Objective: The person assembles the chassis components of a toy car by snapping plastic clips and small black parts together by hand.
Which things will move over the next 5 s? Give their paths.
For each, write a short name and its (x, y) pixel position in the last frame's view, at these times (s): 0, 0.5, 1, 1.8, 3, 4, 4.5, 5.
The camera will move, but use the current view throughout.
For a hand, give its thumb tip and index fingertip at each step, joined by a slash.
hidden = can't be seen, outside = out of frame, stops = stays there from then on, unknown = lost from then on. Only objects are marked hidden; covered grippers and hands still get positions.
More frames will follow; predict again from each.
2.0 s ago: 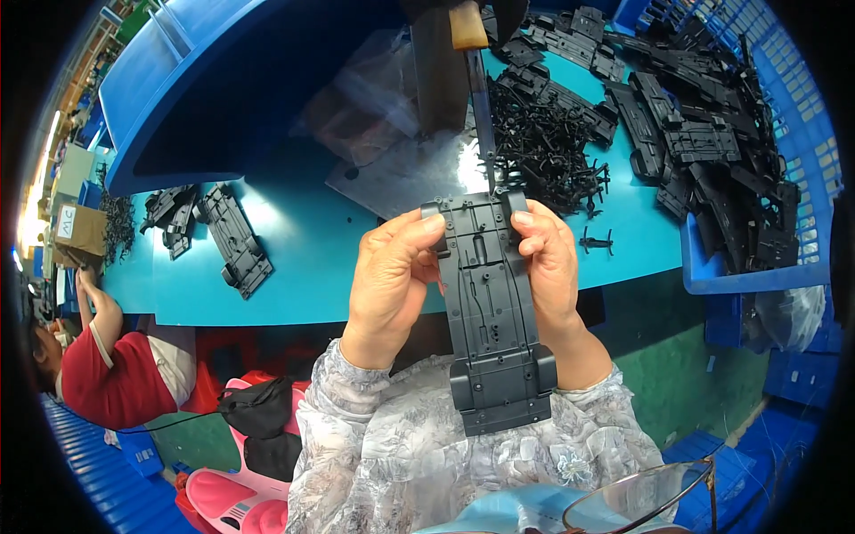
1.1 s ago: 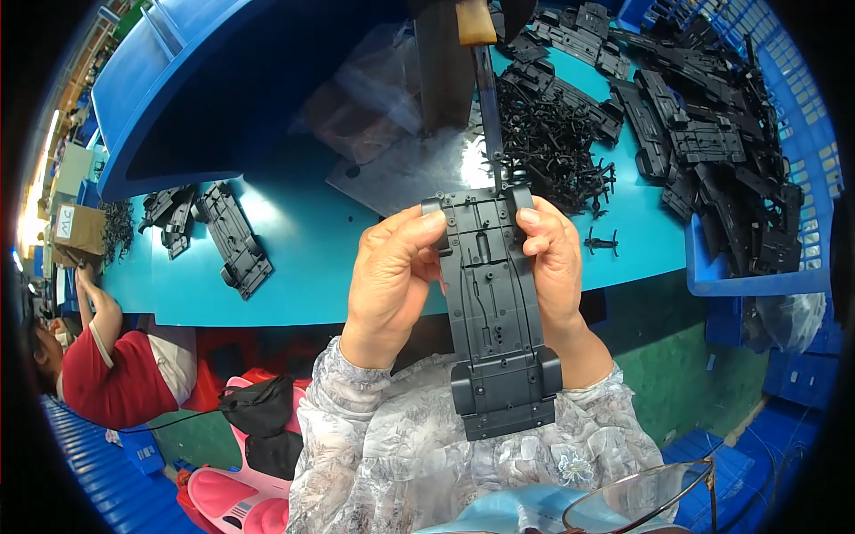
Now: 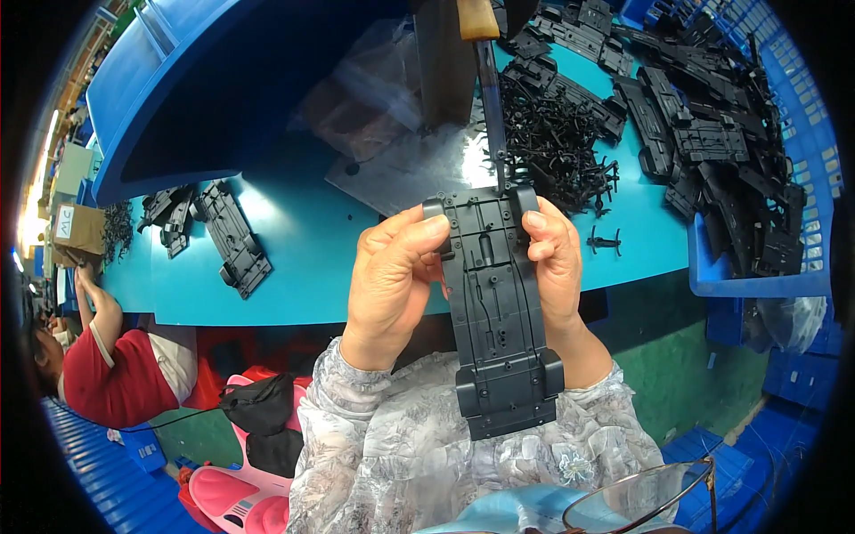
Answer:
black toy car chassis: (496, 310) (488, 309) (467, 306) (463, 301) (462, 275) stops
left hand: (440, 218)/(460, 209) (437, 215)/(458, 206) (428, 202)/(450, 193) (432, 200)/(448, 198) (424, 163)/(437, 160) stops
right hand: (529, 214)/(505, 204) (526, 218)/(504, 205) (519, 223)/(501, 208) (522, 221)/(500, 204) (526, 183)/(521, 175) stops

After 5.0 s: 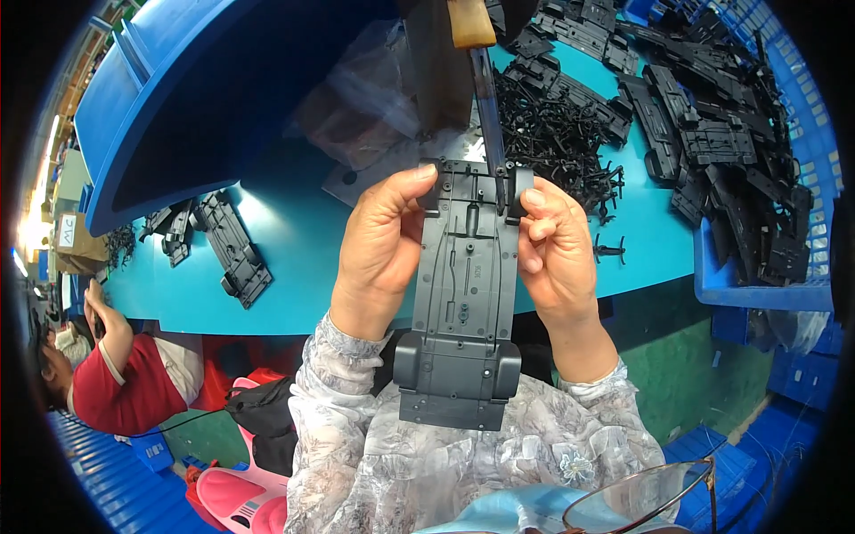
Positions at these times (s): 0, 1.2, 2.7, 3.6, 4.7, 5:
black toy car chassis: (465, 291) (514, 339) (517, 330) stops
left hand: (416, 174)/(436, 170) (464, 230)/(490, 232) (467, 215)/(494, 220) (468, 222)/(494, 221) (467, 224)/(491, 219) (467, 214)/(492, 218)
right hand: (531, 192)/(523, 187) (567, 243)/(544, 235) (578, 234)/(552, 226) stops

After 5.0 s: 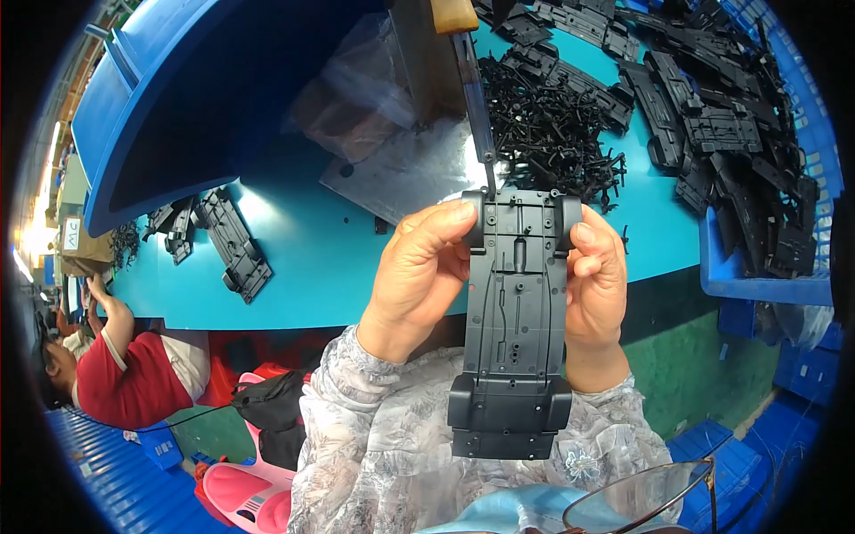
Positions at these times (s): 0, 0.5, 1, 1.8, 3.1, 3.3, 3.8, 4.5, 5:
black toy car chassis: (514, 323) (514, 323) (514, 324) (507, 316) (524, 286) stops
left hand: (461, 204)/(488, 207) (463, 203)/(495, 208) (465, 208)/(494, 208) (458, 201)/(487, 208) (455, 163)/(483, 161) (455, 165)/(484, 163) (455, 162)/(487, 163) (457, 172)/(477, 167) (459, 173)/(478, 166)
right hand: (580, 224)/(553, 216) (581, 224)/(554, 219) (580, 228)/(554, 217) (566, 220)/(541, 214) (573, 170)/(570, 187) (572, 171)/(567, 186) unknown

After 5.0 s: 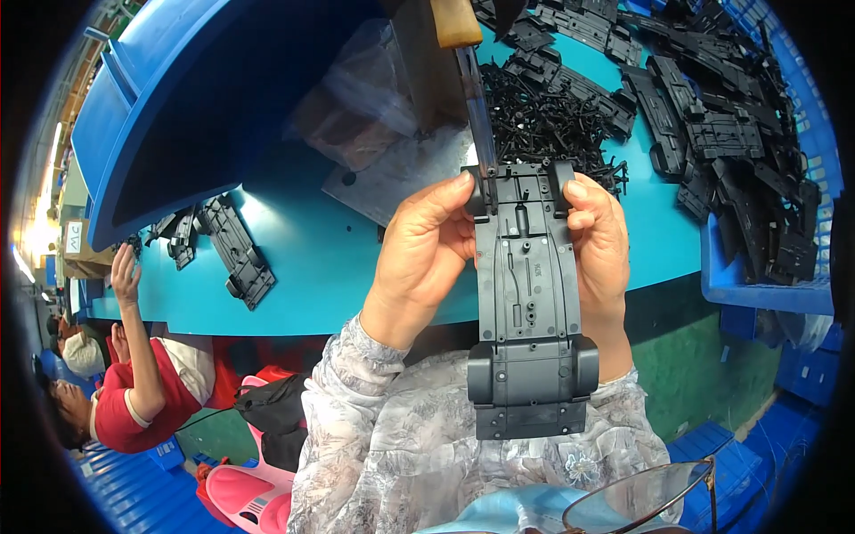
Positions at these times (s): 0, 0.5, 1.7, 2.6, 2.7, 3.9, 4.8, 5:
black toy car chassis: (528, 296) (472, 334) (146, 207) hidden hidden hidden hidden hidden
black toy car chassis: (580, 92) (580, 92) (580, 92) (578, 85) (582, 85) (663, 66) (542, 339) (485, 367)
left hand: (458, 185)/(477, 178) (421, 241)/(442, 239) (132, 240)/(136, 241) (370, 300)/(380, 287) (377, 302)/(388, 289) (502, 336)/(512, 327) (479, 305)/(514, 300) (488, 328)/(525, 309)
right hand: (574, 185)/(562, 188) (513, 245)/(492, 234) (488, 289)/(471, 282) (631, 111)/(632, 107) (635, 111)/(636, 107) (691, 158)/(688, 143) (642, 294)/(629, 291) (570, 322)/(555, 324)

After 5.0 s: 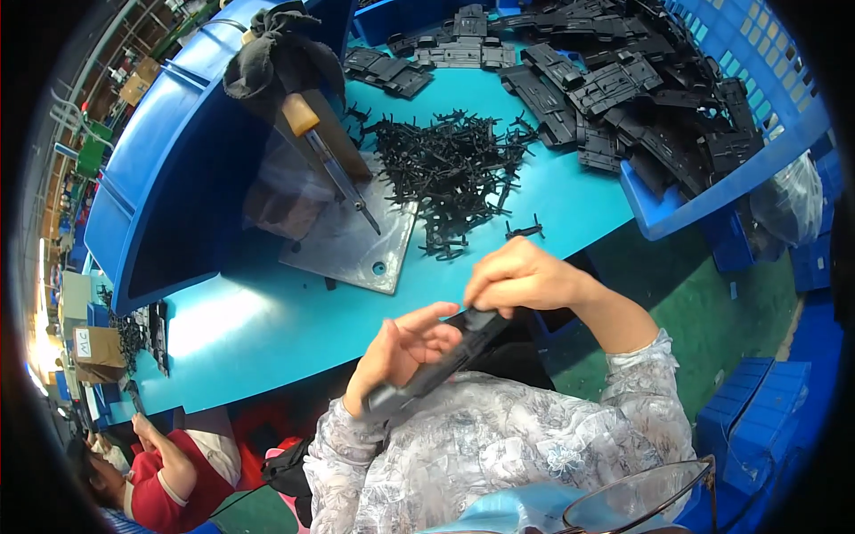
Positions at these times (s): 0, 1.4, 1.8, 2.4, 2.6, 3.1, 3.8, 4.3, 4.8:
black toy car chassis: (434, 366) (420, 356) (415, 359) (414, 366) (413, 367) (412, 368) (414, 368) (411, 369) (406, 369)
small black plastic axle clip: (524, 231) (425, 304) (420, 305) (418, 306) (418, 305) (411, 305) stops
left hand: (415, 327)/(455, 307) (415, 322)/(399, 283) (414, 325)/(398, 284) (422, 332)/(402, 287) (423, 332)/(403, 287) (422, 331)/(399, 286) (420, 333)/(396, 286) (404, 325)/(397, 295) (384, 330)/(381, 302)
right hand: (486, 302)/(476, 309) (438, 304)/(435, 296) (433, 310)/(427, 291) (440, 306)/(417, 295) (440, 302)/(417, 293) (425, 311)/(414, 292) (417, 315)/(408, 292) (420, 314)/(407, 293) (432, 313)/(422, 288)

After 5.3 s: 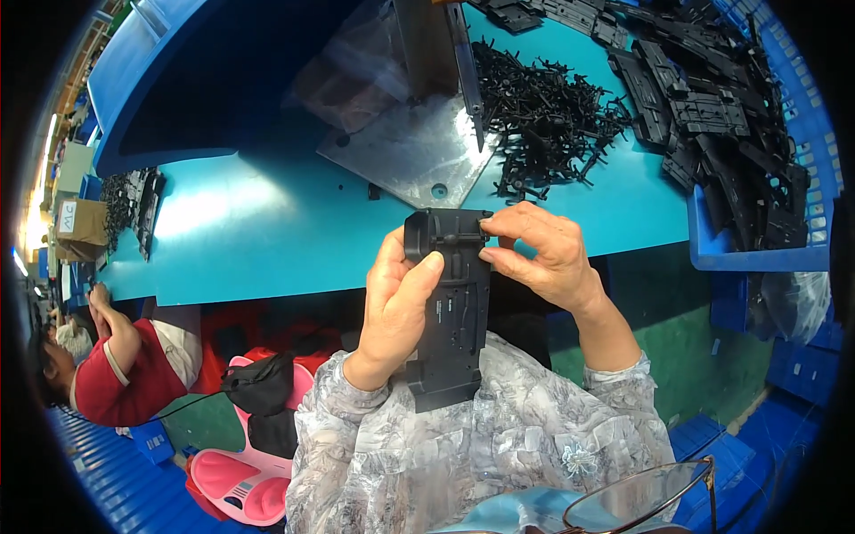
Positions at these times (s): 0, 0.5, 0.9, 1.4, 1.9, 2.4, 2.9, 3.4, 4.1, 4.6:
black toy car chassis: (448, 310) (420, 294) (442, 261) (469, 267) (470, 277) (479, 283) (469, 287) (465, 288) (464, 283) (464, 277)
small black plastic axle clip: (464, 238) (433, 231) hidden hidden hidden hidden hidden hidden hidden hidden
left hand: (436, 258)/(436, 224) (423, 255)/(407, 212) (455, 270)/(437, 229) (485, 260)/(478, 226) (439, 212)/(448, 199) (444, 212)/(463, 208) (429, 212)/(448, 206) (420, 204)/(443, 200) (420, 196)/(442, 190) (417, 185)/(443, 178)
right hand: (489, 257)/(492, 226) (455, 272)/(458, 226) (474, 296)/(455, 233) (519, 231)/(498, 214) (534, 202)/(490, 209) (537, 197)/(488, 207) (521, 191)/(492, 204) (516, 186)/(496, 205) (512, 178)/(490, 194) (512, 170)/(490, 187)

